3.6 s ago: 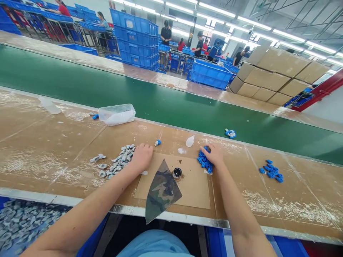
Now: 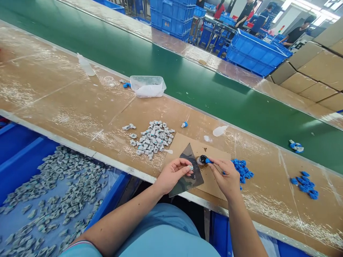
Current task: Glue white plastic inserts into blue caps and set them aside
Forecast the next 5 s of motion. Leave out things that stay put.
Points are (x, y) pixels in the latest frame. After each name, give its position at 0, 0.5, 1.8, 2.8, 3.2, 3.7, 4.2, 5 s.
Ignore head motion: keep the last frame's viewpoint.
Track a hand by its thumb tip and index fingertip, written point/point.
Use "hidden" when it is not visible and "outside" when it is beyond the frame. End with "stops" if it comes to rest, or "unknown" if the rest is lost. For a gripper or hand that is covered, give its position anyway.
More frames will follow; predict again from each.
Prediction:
blue plastic cap: (207, 161) (209, 163) (204, 178) (186, 124) stops
white plastic insert: (191, 168) (192, 168) (199, 179) (184, 126) stops
blue plastic cap: hidden hidden hidden (234, 175) (216, 170) (207, 161) (209, 161) (202, 175)
white plastic insert: hidden hidden hidden hidden hidden (178, 160) (191, 166) (198, 175)
left hand: (193, 167)/(191, 165) (194, 170)/(191, 165) (201, 181)/(200, 176) (161, 144)/(164, 145) (163, 150)/(167, 152) (180, 162)/(177, 158) (195, 169)/(189, 164) (199, 178)/(199, 173)
right hand: (210, 163)/(206, 159) (211, 164)/(208, 160) (202, 182)/(201, 180) (229, 174)/(231, 166) (214, 172)/(214, 165) (210, 163)/(205, 159) (210, 163)/(209, 159) (203, 178)/(201, 174)

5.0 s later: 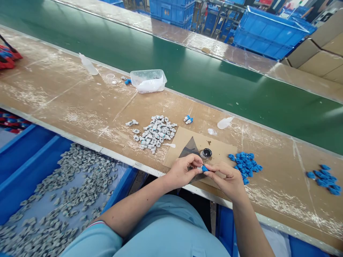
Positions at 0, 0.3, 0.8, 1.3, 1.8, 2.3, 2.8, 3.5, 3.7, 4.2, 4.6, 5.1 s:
blue plastic cap: (204, 168) (206, 168) (194, 126) (190, 120) (190, 120) (190, 120) (190, 120) (190, 120) (190, 120) (190, 120) hidden hidden
white plastic insert: (200, 168) (202, 169) (190, 127) (187, 120) (187, 120) (187, 120) (187, 120) (187, 120) (187, 120) (187, 120) hidden hidden
blue plastic cap: hidden hidden (230, 156) (231, 161) (214, 155) (211, 154) (215, 154) (205, 164) (206, 166) (205, 160) (191, 122) (188, 124)
white plastic insert: hidden hidden hidden hidden hidden (189, 154) (194, 159) (200, 164) (201, 166) (200, 161) (188, 123) (185, 123)
left hand: (202, 171)/(202, 166) (204, 170)/(202, 167) (190, 127)/(193, 125) (167, 137)/(171, 140) (172, 138)/(176, 135) (192, 155)/(192, 151) (198, 162)/(196, 156) (205, 167)/(203, 160) (203, 169)/(205, 161) (202, 162)/(203, 156) (189, 124)/(192, 121) (170, 136)/(173, 135)
right hand: (206, 171)/(204, 168) (205, 172)/(203, 167) (232, 157)/(228, 155) (229, 163)/(229, 157) (216, 158)/(212, 153) (214, 156)/(210, 152) (215, 156)/(214, 152) (208, 166)/(204, 161) (208, 168)/(204, 164) (216, 168)/(212, 162) (238, 172)/(231, 168) (225, 169)/(224, 166)

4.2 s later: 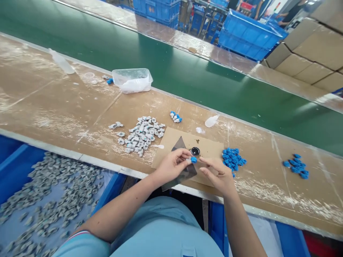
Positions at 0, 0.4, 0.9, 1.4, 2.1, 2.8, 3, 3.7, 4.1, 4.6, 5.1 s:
blue plastic cap: (193, 159) (179, 122) (176, 124) (176, 124) (176, 124) (176, 124) (176, 124) (176, 124) hidden hidden hidden
white plastic insert: (189, 161) (176, 123) (173, 123) (173, 123) (173, 123) (173, 123) (173, 123) (173, 123) hidden hidden hidden
blue plastic cap: hidden hidden (216, 165) (209, 161) (199, 152) (197, 159) (196, 162) (197, 166) (182, 129) (187, 121) (187, 121)
white plastic insert: hidden hidden hidden hidden (185, 159) (193, 160) (192, 162) (192, 168) (179, 128) (185, 118) (185, 118)
blue plastic cap: hidden hidden hidden hidden hidden hidden hidden hidden (228, 173) (227, 173) (211, 159)
left hand: (191, 161)/(192, 156) (178, 124)/(180, 121) (159, 137)/(162, 136) (170, 146)/(173, 144) (187, 162)/(187, 158) (195, 163)/(192, 157) (193, 165)/(192, 159) (196, 169)/(194, 164) (180, 131)/(181, 129) (154, 130)/(157, 129) (163, 130)/(165, 135)
right hand: (204, 166)/(200, 160) (226, 168)/(220, 164) (213, 166)/(212, 163) (208, 161)/(205, 158) (202, 154)/(196, 149) (198, 162)/(195, 156) (198, 165)/(195, 160) (198, 171)/(196, 165) (231, 174)/(229, 173) (225, 172)/(225, 169) (212, 161)/(208, 156)

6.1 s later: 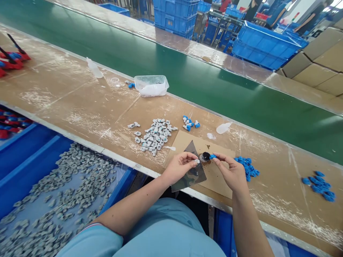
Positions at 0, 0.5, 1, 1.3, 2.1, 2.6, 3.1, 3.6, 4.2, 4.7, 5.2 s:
blue plastic cap: (213, 156) (214, 157) (206, 167) (207, 171) (191, 137) (187, 127) stops
white plastic insert: (197, 161) (200, 162) (201, 167) (202, 171) (187, 136) (184, 126) stops
blue plastic cap: hidden hidden (245, 189) (245, 189) (245, 189) (240, 189) (235, 183) (226, 176) (222, 168) (209, 157) (212, 157)
white plastic insert: hidden hidden hidden hidden hidden hidden hidden (188, 154) (194, 161) stops
left hand: (201, 164)/(197, 160) (204, 165)/(198, 160) (203, 169)/(204, 162) (203, 172)/(207, 165) (189, 138)/(188, 134) (177, 127)/(180, 124) (174, 129)/(177, 132) (192, 156)/(191, 151) (198, 163)/(196, 160) stops
right hand: (214, 158)/(212, 155) (215, 159)/(213, 155) (208, 170)/(204, 167) (208, 173)/(204, 171) (254, 187)/(249, 188) (237, 189)/(236, 187) (227, 178)/(228, 180) (222, 176)/(222, 168) (218, 169)/(218, 165) (212, 160)/(207, 156) (213, 158)/(211, 155)

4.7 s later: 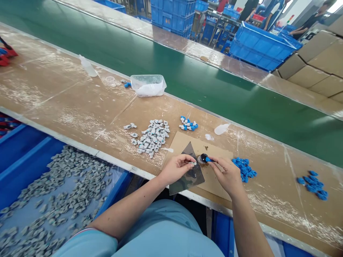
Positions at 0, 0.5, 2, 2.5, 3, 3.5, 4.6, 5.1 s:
blue plastic cap: (207, 159) (211, 159) (207, 173) (187, 140) (193, 133) stops
white plastic insert: (193, 163) (194, 162) (202, 173) (183, 140) (196, 132) stops
blue plastic cap: hidden hidden hidden hidden (242, 182) (230, 171) (207, 159) (211, 158)
white plastic insert: hidden hidden hidden hidden hidden hidden (188, 159) (198, 164)
left hand: (197, 166)/(195, 163) (197, 165)/(196, 162) (205, 174)/(205, 170) (185, 142)/(185, 140) (180, 133)/(181, 126) (161, 146)/(164, 143) (189, 157)/(191, 158) (201, 166)/(198, 161)
right hand: (210, 162)/(205, 158) (211, 160)/(209, 156) (208, 177)/(206, 175) (245, 175)/(242, 177) (239, 181)/(241, 179) (229, 175)/(228, 168) (211, 161)/(206, 158) (213, 161)/(211, 156)

